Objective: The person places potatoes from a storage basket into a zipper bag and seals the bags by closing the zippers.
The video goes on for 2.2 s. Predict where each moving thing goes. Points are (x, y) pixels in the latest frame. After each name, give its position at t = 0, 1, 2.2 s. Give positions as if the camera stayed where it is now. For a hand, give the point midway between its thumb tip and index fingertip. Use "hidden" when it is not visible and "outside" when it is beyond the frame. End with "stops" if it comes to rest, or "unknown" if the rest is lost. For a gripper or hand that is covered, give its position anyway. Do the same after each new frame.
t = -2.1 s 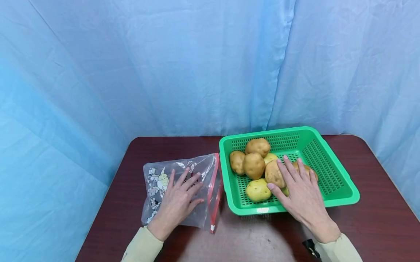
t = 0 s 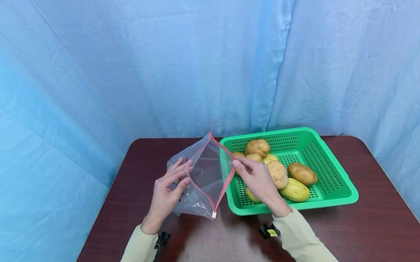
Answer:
left hand: (196, 175) (219, 168) (210, 175)

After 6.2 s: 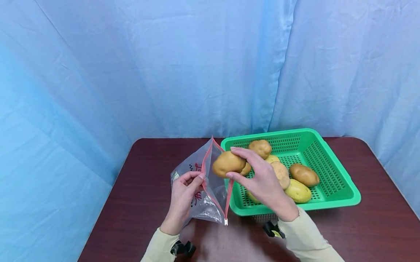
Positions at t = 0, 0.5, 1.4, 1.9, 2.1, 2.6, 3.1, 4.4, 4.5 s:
smooth brown potato: (229, 164) (221, 169) hidden hidden hidden hidden hidden hidden hidden
left hand: (208, 174) (205, 171) (197, 168) (199, 169) stops
right hand: (233, 163) (221, 170) (217, 177) (239, 173) (251, 171) (273, 168) (276, 168) stops

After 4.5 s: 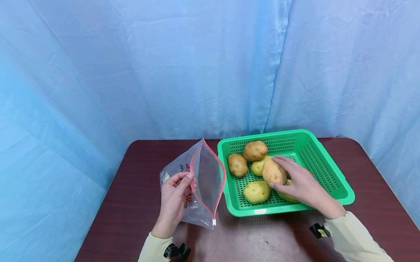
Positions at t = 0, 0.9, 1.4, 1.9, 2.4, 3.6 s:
pale tan potato: (274, 173) (266, 169) (253, 168) (231, 172) (216, 176) (199, 193)
right hand: (273, 171) (269, 168) (256, 169) (234, 173) (218, 178) (252, 176)

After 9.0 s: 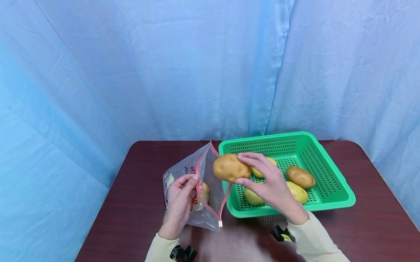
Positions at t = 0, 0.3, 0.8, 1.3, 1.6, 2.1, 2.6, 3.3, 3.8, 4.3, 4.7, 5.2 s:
knobbly brown potato: (232, 168) (224, 171) (214, 169) (203, 178) (189, 174) (200, 175) (200, 175) (200, 175) (200, 175) hidden hidden hidden
left hand: (202, 176) (201, 175) (201, 172) (195, 171) (186, 165) (194, 171) (199, 172) stops
right hand: (241, 170) (230, 173) (214, 173) (226, 169) (226, 169) (226, 167) (248, 180) (256, 184) (256, 185) (255, 187) (254, 190) (256, 191)

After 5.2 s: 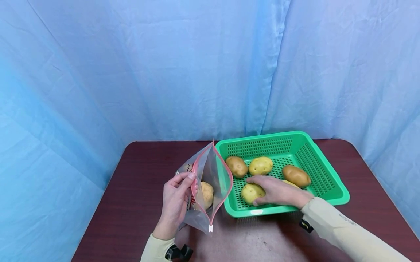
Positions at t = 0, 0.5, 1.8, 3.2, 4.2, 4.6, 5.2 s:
round yellow potato: (253, 194) (254, 191) (257, 179) (222, 175) (203, 184) (189, 181) (193, 181)
left hand: (198, 175) (199, 175) (200, 174) (201, 173) (192, 169) (187, 167) (191, 171)
right hand: (252, 191) (254, 188) (258, 177) (226, 173) (216, 170) (231, 175) (232, 172)

